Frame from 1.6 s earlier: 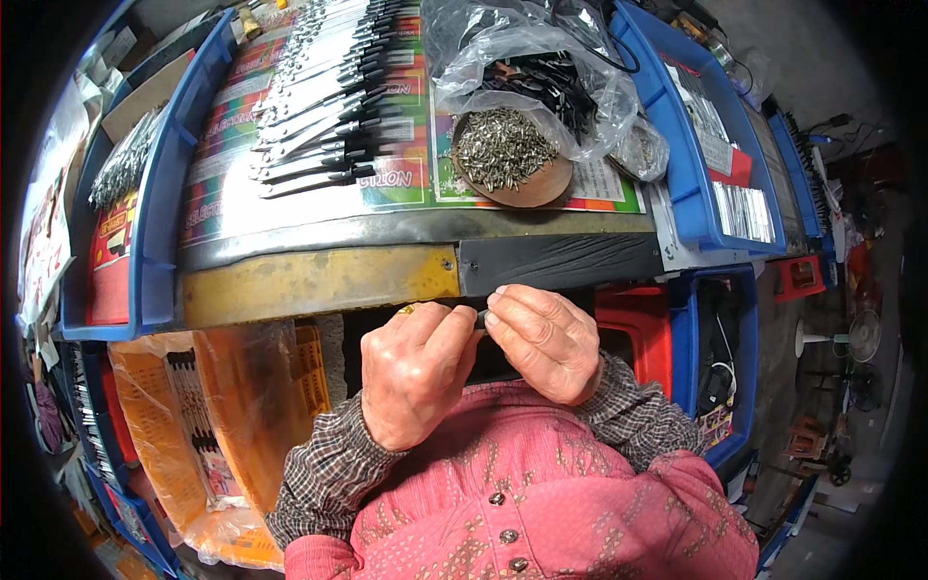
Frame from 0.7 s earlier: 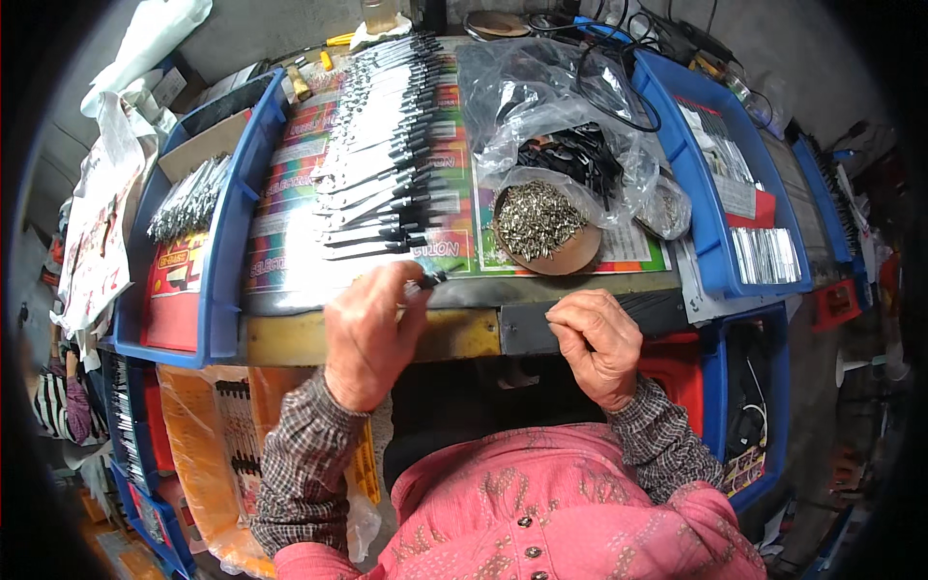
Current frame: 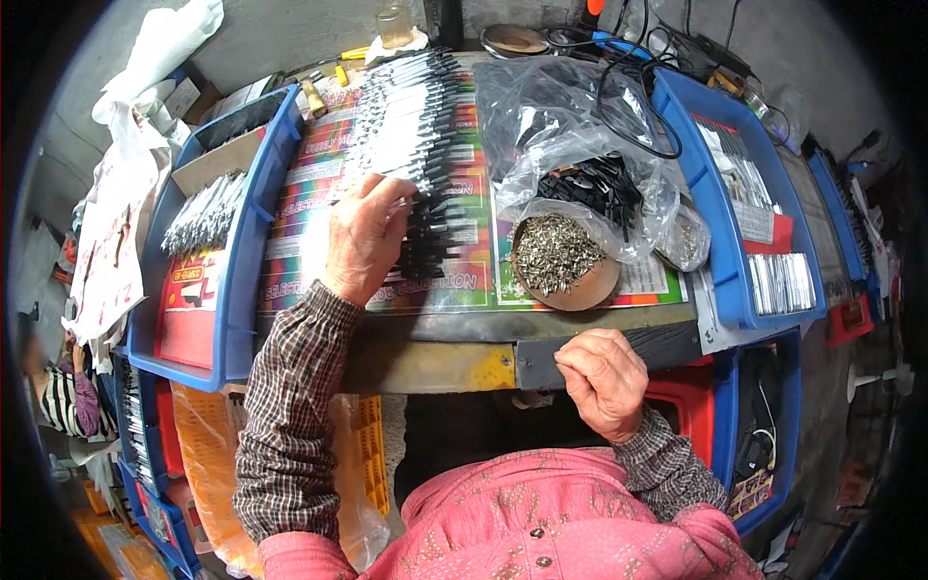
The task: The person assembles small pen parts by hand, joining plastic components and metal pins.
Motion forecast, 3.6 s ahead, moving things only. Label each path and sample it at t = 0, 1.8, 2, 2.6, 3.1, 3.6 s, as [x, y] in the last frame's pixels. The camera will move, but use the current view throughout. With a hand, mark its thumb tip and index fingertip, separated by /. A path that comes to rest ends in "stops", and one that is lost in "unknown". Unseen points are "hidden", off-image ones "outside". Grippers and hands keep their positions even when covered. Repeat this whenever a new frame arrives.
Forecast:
silver pen-like assembly with black cap: [399, 204] [384, 236] [385, 232] hidden hidden hidden
left hand: [402, 208]/[408, 191] [377, 248]/[371, 235] [377, 244]/[374, 234] [398, 228]/[401, 215] stops

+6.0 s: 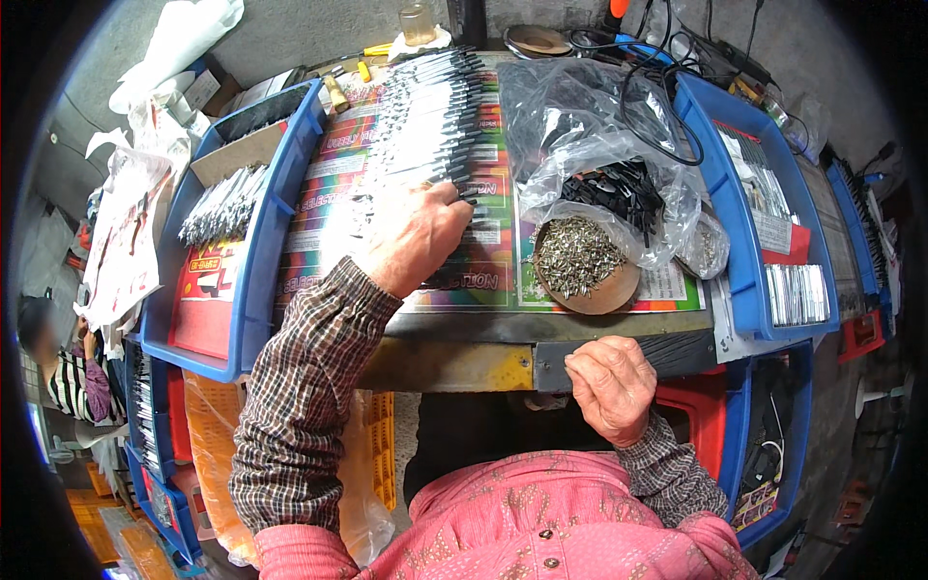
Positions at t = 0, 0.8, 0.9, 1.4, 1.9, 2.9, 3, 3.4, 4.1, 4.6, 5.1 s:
slim silver metal shaft: hidden hidden hidden hidden hidden hidden hidden hidden hidden [355, 265] [423, 294]
left hand: [451, 230]/[453, 220] [470, 248]/[474, 235] [492, 275]/[500, 263] [506, 341]/[514, 325] [285, 287]/[284, 281] [273, 177]/[274, 175] [274, 177]/[277, 175] [264, 177]/[265, 178] [236, 178]/[236, 168] [363, 270]/[360, 264] [420, 315]/[418, 311]
right hand: [571, 367]/[574, 357] [563, 356]/[568, 353] [562, 350]/[567, 349] [570, 354]/[575, 354] [579, 354]/[581, 349] [586, 347]/[585, 339] [586, 347]/[584, 340] [583, 347]/[581, 340] [634, 346]/[638, 338] [787, 289]/[788, 284] [774, 273]/[771, 256]

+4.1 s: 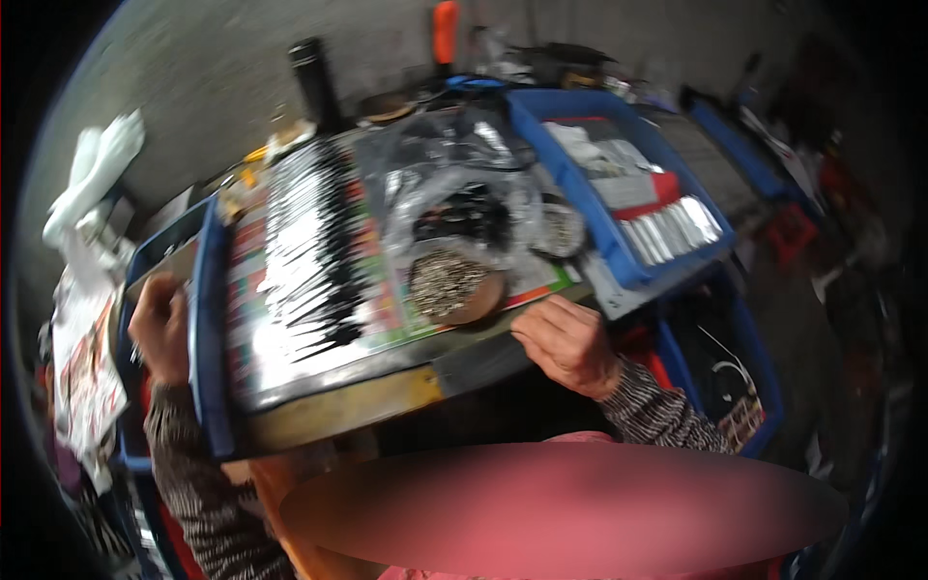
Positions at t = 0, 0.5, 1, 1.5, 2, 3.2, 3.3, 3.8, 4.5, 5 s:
slim silver metal shaft: hidden [278, 336] [335, 346] [363, 344] [382, 369] [473, 414] [474, 416] [480, 413] stops
flat silver metal shaft: hidden hidden hidden [655, 225] [664, 230] [493, 407] stops
left hand: [174, 290]/[173, 281] [286, 339]/[282, 335] [338, 363]/[334, 359] [367, 359]/[365, 358] [381, 368]/[384, 365] [474, 406]/[476, 398] stops
right hand: [522, 333]/[521, 325] [657, 231]/[658, 226] [655, 224]/[647, 212] [652, 229]/[651, 213] [655, 225]/[662, 227] [481, 424]/[464, 375] stops

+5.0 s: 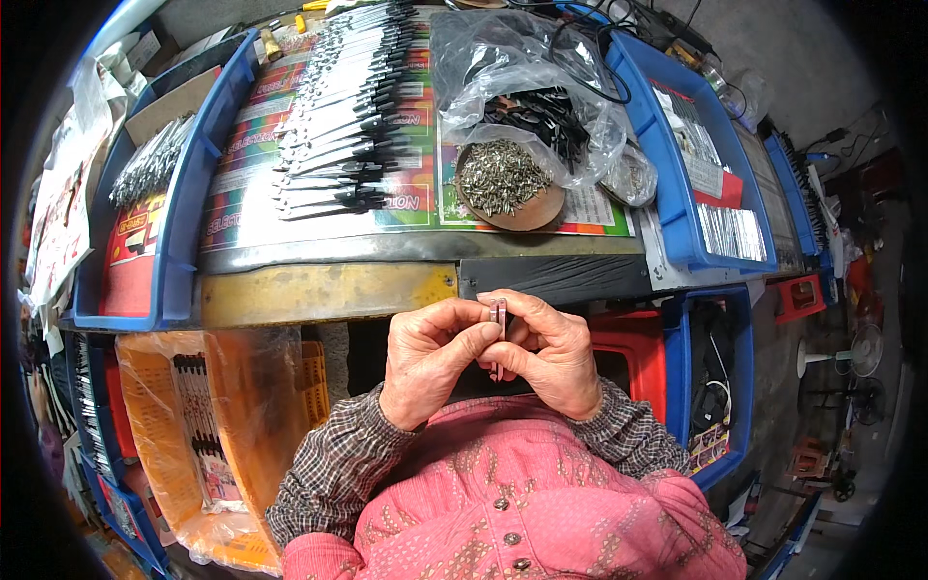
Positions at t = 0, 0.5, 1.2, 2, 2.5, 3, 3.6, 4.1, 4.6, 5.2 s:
slim silver metal shaft: [493, 336] [494, 331] [490, 362] [487, 303] [479, 305] [480, 308] [492, 331] [496, 340] [491, 349] hidden
flat silver metal shaft: [502, 336] [501, 331] [496, 365] [491, 309] [483, 311] [484, 313] [496, 335] [500, 345] [496, 351] hidden
black plastic cap: hidden hidden hidden hidden hidden [586, 150] [540, 309] [534, 324] [516, 332] [509, 357]
left hand: [490, 327]/[498, 319] [491, 328]/[496, 320] [491, 347]/[497, 348] [487, 318]/[486, 303] [471, 317]/[475, 301] [471, 318]/[475, 302] [486, 343]/[489, 326] [491, 352]/[495, 336] [485, 354]/[493, 339] [490, 370]/[494, 354]
right hand: [481, 351]/[483, 293] [480, 349]/[483, 292] [501, 346]/[491, 323] [529, 272]/[530, 263] [556, 164]/[578, 159] [573, 153]/[587, 141] [529, 323]/[535, 292] [528, 333]/[530, 312] [519, 330]/[514, 317] [509, 355]/[504, 346]

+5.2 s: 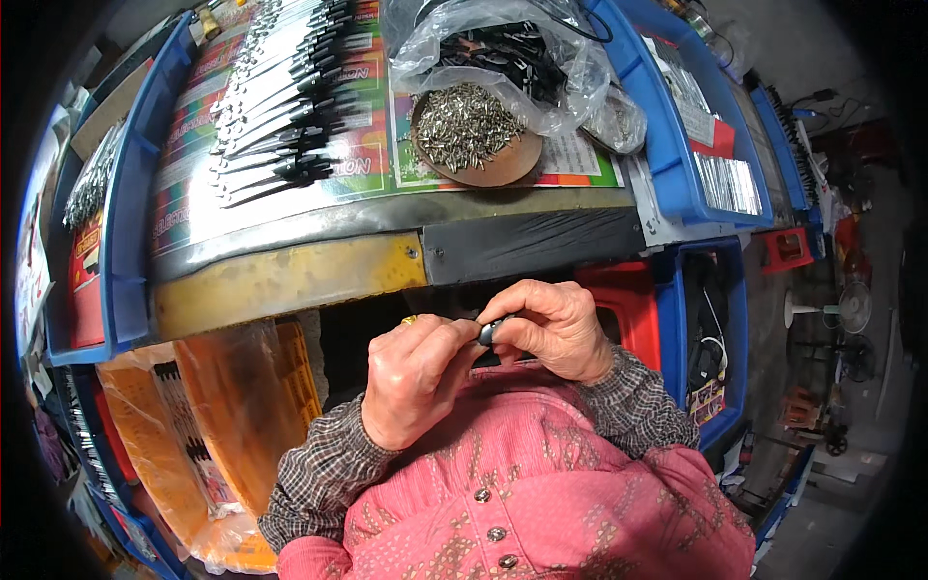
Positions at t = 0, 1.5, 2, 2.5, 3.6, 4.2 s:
black plastic cap: [490, 332] [497, 353] [498, 336] [452, 301] [459, 309] [465, 327]
small metal pin: hidden hidden hidden hidden [484, 251] [467, 318]
left hand: [470, 348]/[473, 332] [479, 365]/[477, 350] [472, 350]/[475, 334] [431, 315]/[428, 302] [436, 324]/[433, 312] [453, 339]/[452, 325]
right hand: [489, 331]/[483, 320] [495, 358]/[492, 340] [498, 345]/[494, 317] [500, 201]/[498, 165] [490, 253]/[497, 242] [476, 316]/[481, 304]

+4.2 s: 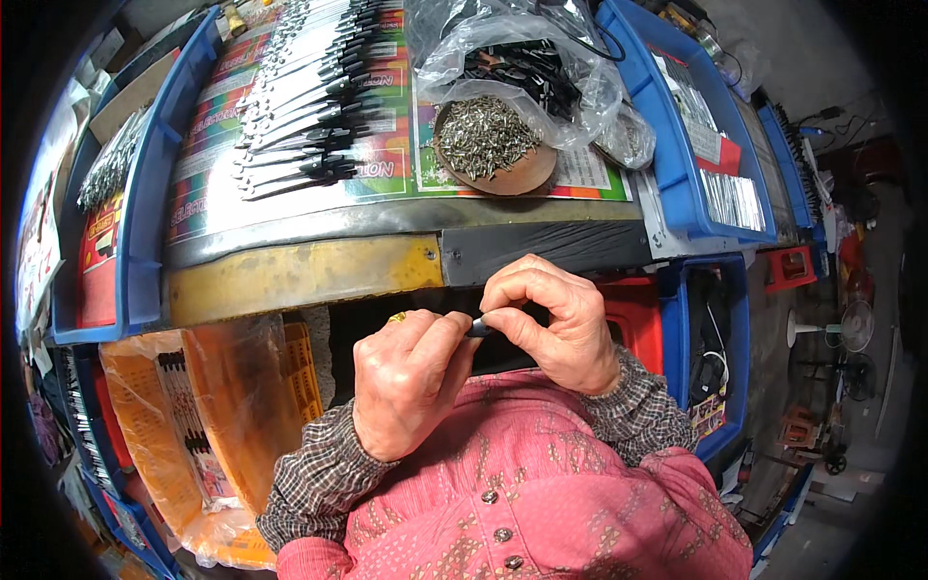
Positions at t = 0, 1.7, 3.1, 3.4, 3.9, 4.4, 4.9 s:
black plastic cap: [477, 328] hidden [467, 315] [466, 314] [473, 306] [477, 317] [478, 313]
right hand: [488, 317]/[494, 306] [490, 206]/[500, 173] [478, 316]/[487, 301] [474, 323]/[482, 306] [488, 310]/[484, 280] [486, 312]/[477, 294] [483, 312]/[472, 298]

